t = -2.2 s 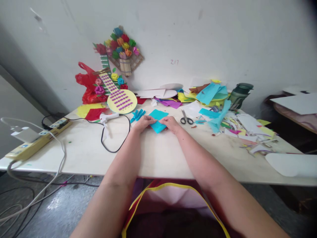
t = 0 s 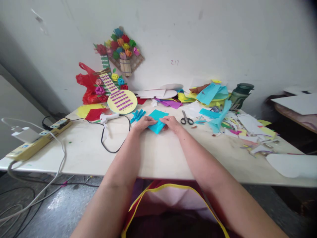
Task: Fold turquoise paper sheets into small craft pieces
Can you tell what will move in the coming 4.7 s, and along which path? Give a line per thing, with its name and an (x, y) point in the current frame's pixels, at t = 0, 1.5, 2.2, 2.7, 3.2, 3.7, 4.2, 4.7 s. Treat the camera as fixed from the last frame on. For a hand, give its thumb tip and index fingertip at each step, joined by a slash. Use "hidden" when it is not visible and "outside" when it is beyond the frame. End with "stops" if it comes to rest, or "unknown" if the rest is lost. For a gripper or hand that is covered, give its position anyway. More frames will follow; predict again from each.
turquoise paper sheet: (158, 127) (159, 115) (160, 118) (159, 122) stops
left hand: (157, 123)/(154, 122) (158, 116)/(155, 118) (158, 118)/(155, 118) (160, 121)/(156, 121) (158, 121)/(155, 120) (157, 121)/(157, 118) (155, 120)/(156, 118) (154, 118)/(155, 118)
right hand: (158, 119)/(161, 123) (159, 118)/(159, 118) (163, 118)/(163, 118) (160, 120)/(163, 121) (159, 121)/(162, 120) (161, 121)/(159, 118) (162, 121)/(159, 118) (165, 116)/(160, 119)

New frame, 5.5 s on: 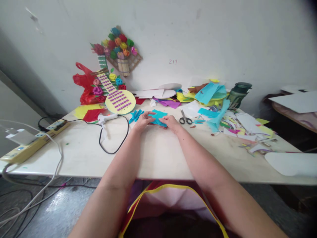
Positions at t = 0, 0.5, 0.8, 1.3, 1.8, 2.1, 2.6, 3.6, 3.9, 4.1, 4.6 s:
left hand: (155, 119)/(155, 115) (155, 115)/(154, 120) (157, 119)/(153, 122) (152, 112)/(152, 116) (156, 117)/(155, 119) (157, 117)/(155, 120) (158, 118)/(156, 119) (157, 120)/(154, 119) (157, 122)/(154, 120) (157, 121)/(154, 119) (155, 120)/(155, 117)
right hand: (157, 119)/(161, 123) (159, 119)/(161, 122) (157, 120)/(159, 122) (158, 116)/(160, 120) (164, 109)/(161, 117) (158, 117)/(161, 121) (157, 119)/(160, 120) (157, 121)/(160, 121) (157, 123)/(160, 121) (158, 121)/(160, 119) (159, 120)/(159, 117)

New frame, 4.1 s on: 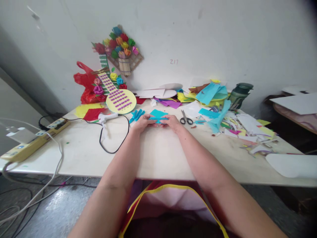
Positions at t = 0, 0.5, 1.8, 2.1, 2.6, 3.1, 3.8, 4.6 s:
left hand: (157, 121)/(155, 119) (156, 119)/(155, 117) (151, 115)/(155, 117) (154, 119)/(155, 118) (155, 119)/(155, 117) (158, 120)/(155, 121) (157, 115)/(154, 119) (156, 115)/(154, 119)
right hand: (158, 121)/(160, 119) (160, 120)/(159, 117) (164, 115)/(162, 118) (161, 118)/(161, 119) (159, 120)/(160, 117) (157, 121)/(158, 119) (158, 115)/(159, 115) (158, 118)/(162, 121)

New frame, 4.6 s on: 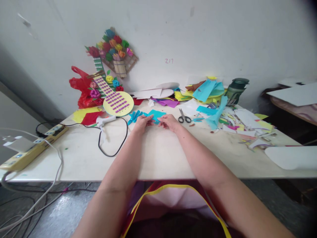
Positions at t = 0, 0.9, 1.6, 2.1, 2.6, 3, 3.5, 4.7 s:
turquoise paper sheet: (154, 119) (153, 118) (147, 117) (147, 117) (151, 118) (155, 123) (155, 121) (156, 120)
right hand: (156, 119)/(160, 121) (158, 118)/(159, 120) (158, 121)/(159, 122) (159, 121)/(160, 122) (163, 116)/(162, 116) (155, 123)/(159, 126) (155, 122)/(158, 124) (153, 120)/(156, 123)

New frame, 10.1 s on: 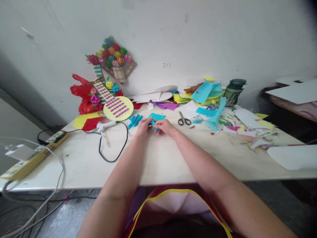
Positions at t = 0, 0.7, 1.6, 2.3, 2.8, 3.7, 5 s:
turquoise paper sheet: (154, 125) (151, 124) (146, 114) (134, 119) hidden hidden hidden
turquoise paper sheet: (158, 117) (158, 117) (158, 117) (158, 117) (155, 119) (160, 126) (156, 131)
left hand: (153, 117)/(152, 122) (147, 115)/(148, 118) (149, 117)/(147, 120) (141, 123)/(141, 121) (141, 122)/(142, 122) (151, 116)/(151, 115) (156, 123)/(155, 118)
right hand: (150, 126)/(155, 128) (153, 129)/(155, 130) (157, 121)/(157, 123) (157, 128)/(155, 126) (161, 123)/(159, 124) (165, 117)/(164, 116) (161, 118)/(161, 121)

